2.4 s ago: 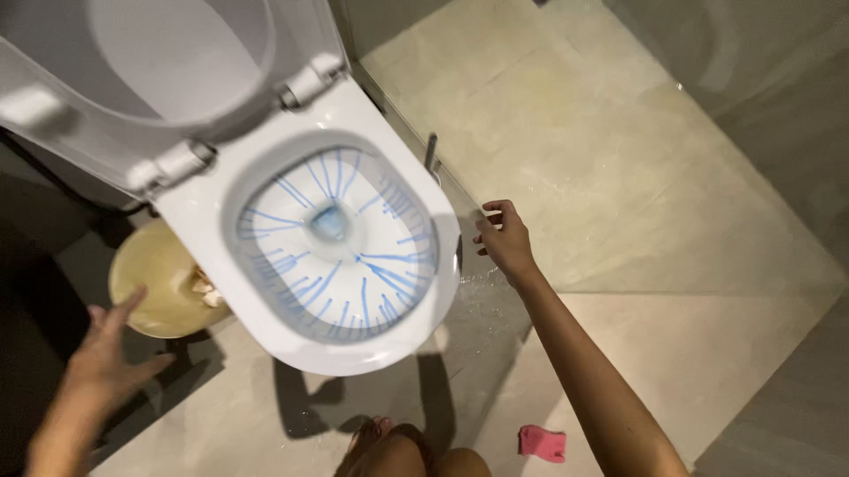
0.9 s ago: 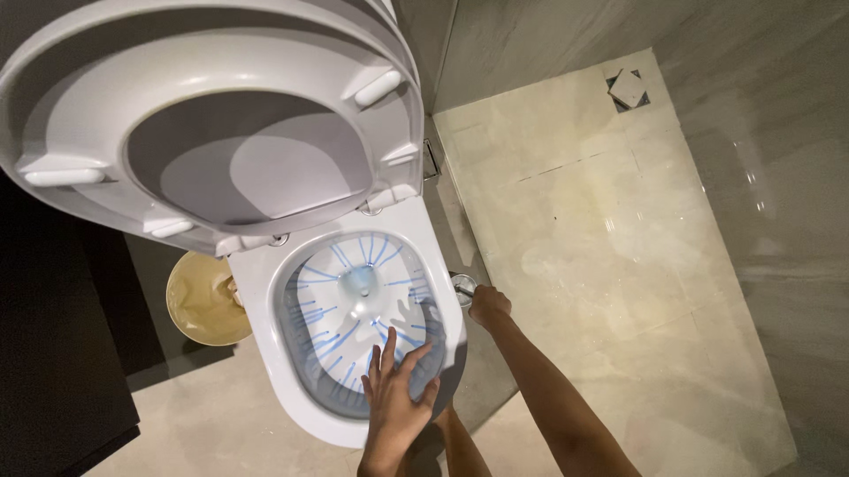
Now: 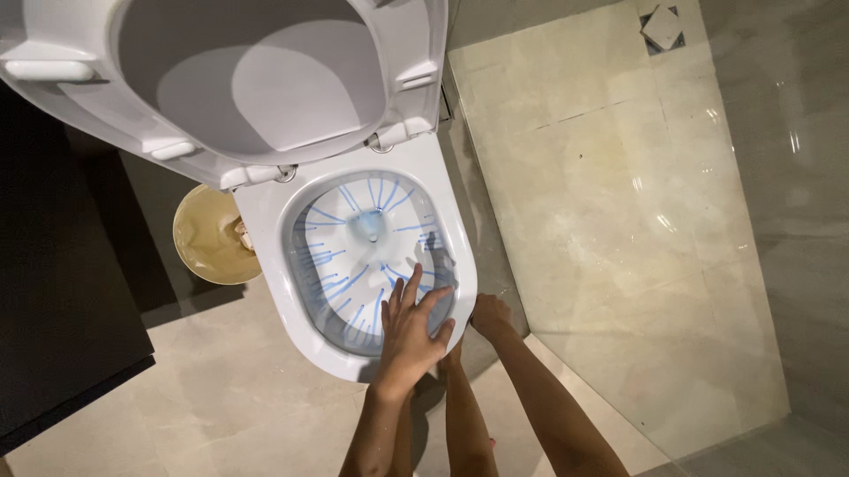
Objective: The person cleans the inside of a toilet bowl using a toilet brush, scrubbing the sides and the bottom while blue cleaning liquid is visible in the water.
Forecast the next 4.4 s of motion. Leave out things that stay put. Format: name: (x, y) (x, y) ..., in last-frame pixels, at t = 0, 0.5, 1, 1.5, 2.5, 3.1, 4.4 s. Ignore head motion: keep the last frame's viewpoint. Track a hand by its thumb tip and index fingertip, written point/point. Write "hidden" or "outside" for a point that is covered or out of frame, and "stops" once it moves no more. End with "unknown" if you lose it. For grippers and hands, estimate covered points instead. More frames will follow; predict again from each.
toilet brush with metal handle and white bristles: hidden hidden (480, 310) (477, 313) (389, 268) (385, 250) (373, 368)
left hand: (452, 324)/(449, 290) (471, 324)/(472, 289) (489, 328)/(493, 294) (489, 339)/(493, 309) (365, 299)/(362, 281) (345, 321)/(337, 293) (287, 320)/(273, 322)
right hand: (473, 313)/(478, 309) (483, 332)/(483, 325) (478, 334)/(481, 332) (470, 341)/(473, 335) (426, 313)/(425, 296) (398, 280)/(402, 252) (420, 412)/(410, 373)

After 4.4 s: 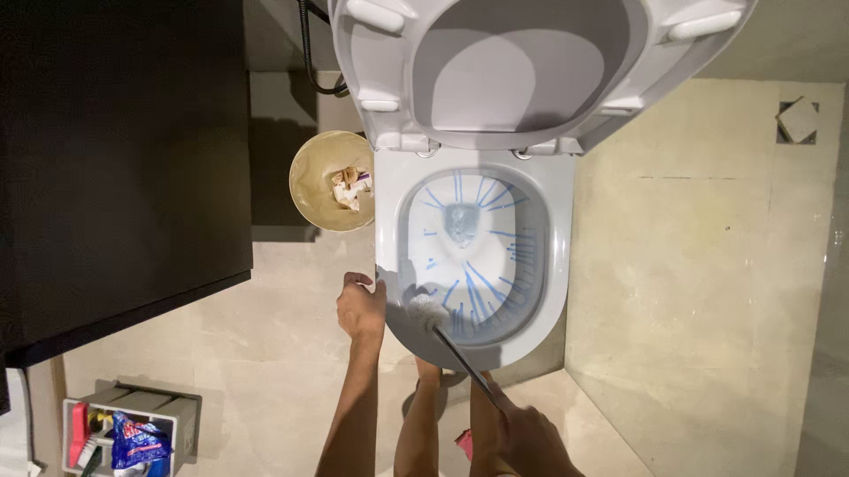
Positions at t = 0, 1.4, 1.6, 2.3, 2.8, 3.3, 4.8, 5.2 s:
toilet brush with metal handle and white bristles: (459, 355) (487, 342) (441, 276) (449, 262) (489, 321) (511, 305) (472, 345) (493, 360)
left hand: (380, 286)/(366, 284) (386, 298)/(375, 274) (384, 301)/(371, 274) (371, 299)/(360, 274) (373, 293)/(364, 272) (402, 284)/(379, 277) (378, 290)/(375, 268) (375, 304)/(371, 276)
right hand: (493, 407)/(487, 370) (465, 368)/(473, 365) (457, 319)/(463, 303) (466, 316)/(469, 287) (495, 378)/(502, 344) (520, 361)/(525, 330) (501, 387)/(497, 362) (537, 414)/(526, 371)

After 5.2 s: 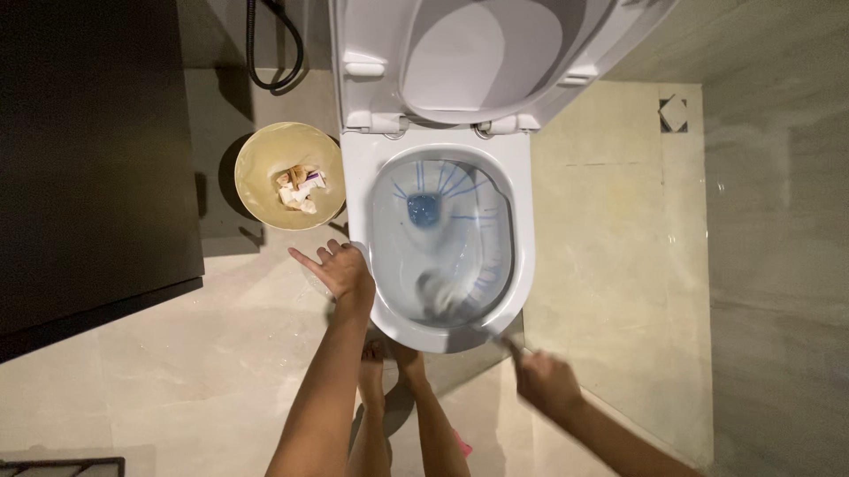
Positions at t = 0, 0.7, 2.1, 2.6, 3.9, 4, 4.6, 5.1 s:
toilet brush with metal handle and white bristles: (480, 326) (489, 287) (478, 203) (431, 225) (405, 232) (423, 287) (419, 220) (516, 257)
left hand: (355, 288)/(346, 260) (355, 279)/(349, 265) (350, 277)/(348, 259) (358, 280)/(355, 266) (359, 274)/(361, 267) stops
right hand: (531, 368)/(513, 330) (526, 304)/(513, 285) (525, 249)/(505, 217) (436, 252)/(440, 252) (418, 281)/(423, 267) (450, 323)/(450, 307) (433, 273)/(435, 249) (533, 308)/(531, 287)

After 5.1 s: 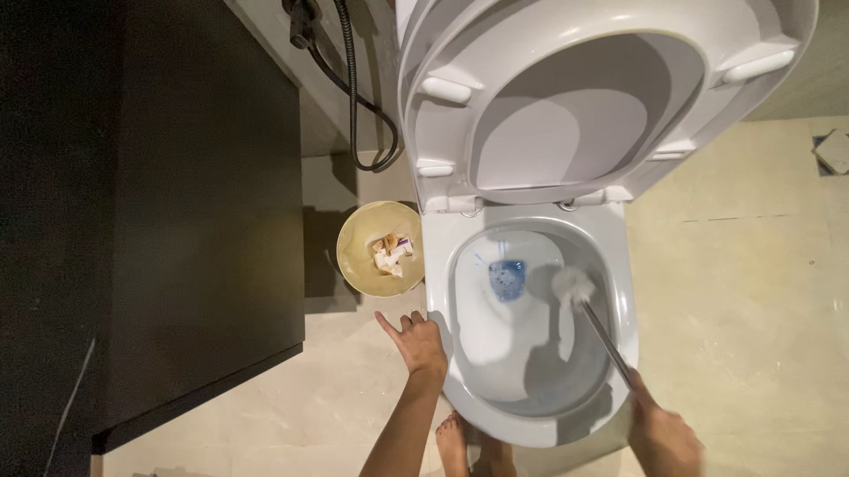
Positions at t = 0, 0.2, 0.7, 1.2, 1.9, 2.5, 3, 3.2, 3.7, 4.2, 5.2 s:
toilet brush with metal handle and white bristles: (604, 338) (518, 307) (505, 299) (497, 296) (512, 302) (572, 318) (589, 390) (554, 294) (545, 379) (513, 302) (533, 362)
left hand: (425, 345)/(427, 340) (425, 346)/(428, 340) (427, 347)/(430, 342) (432, 353)/(430, 342) (431, 357)/(428, 344) (424, 351)/(427, 346) (425, 350)/(429, 345) (424, 351)/(427, 344) (423, 349)/(426, 345) (427, 354)/(425, 341) (441, 363)/(428, 339)
right hand: (626, 402)/(624, 375) (532, 355)/(532, 330) (527, 351)/(526, 328) (517, 341)/(523, 329) (531, 356)/(532, 335) (576, 375)/(581, 357) (615, 416)/(618, 395) (567, 349)/(568, 332) (585, 438)/(572, 397) (524, 324)/(518, 328) (557, 416)/(556, 390)

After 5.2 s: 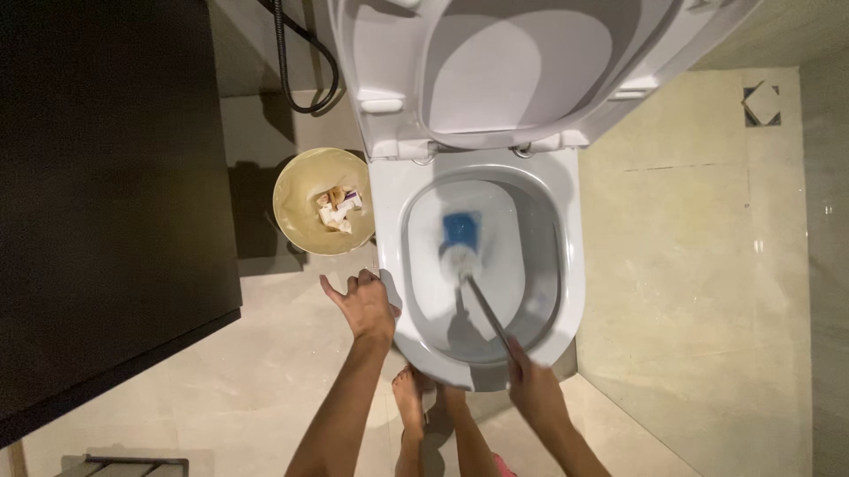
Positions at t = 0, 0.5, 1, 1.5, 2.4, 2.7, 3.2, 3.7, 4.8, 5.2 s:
toilet brush with metal handle and white bristles: (487, 309) (447, 288) (456, 273) (470, 285) (482, 293) (515, 237) (505, 291) (444, 284) (496, 249) (480, 250)
left hand: (393, 314)/(379, 291) (394, 312)/(381, 293) (394, 312)/(381, 292) (394, 312)/(382, 295) (379, 302)/(381, 297) stops
right hand: (509, 359)/(508, 334) (470, 333)/(472, 314) (460, 318)/(464, 306) (478, 330)/(485, 317) (500, 335)/(502, 320) (546, 287)/(543, 276) (547, 316)/(543, 300) (471, 334)/(471, 317) (512, 298)/(509, 272) (498, 275)/(506, 286)

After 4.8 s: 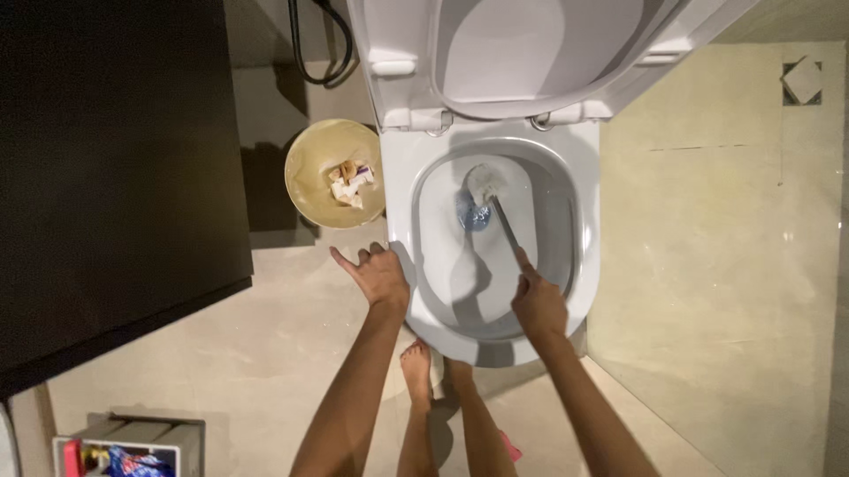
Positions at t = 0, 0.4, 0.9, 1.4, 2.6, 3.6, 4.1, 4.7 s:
toilet brush with metal handle and white bristles: (507, 229) (490, 230) (479, 235) (498, 251) (594, 233) (581, 210) (569, 279) (594, 238)
left hand: (386, 278)/(387, 270) (390, 283)/(386, 269) (398, 283)/(387, 266) (393, 282)/(389, 270) (456, 332)/(458, 300) (463, 333)/(461, 289) (449, 319)/(462, 307) (449, 325)/(456, 300)
right hand: (522, 279)/(520, 253) (508, 256)/(516, 268) (489, 268)/(491, 243) (526, 294)/(523, 267) (633, 294)/(618, 252) (614, 268)/(608, 250) (612, 276)/(611, 264) (640, 269)/(623, 253)

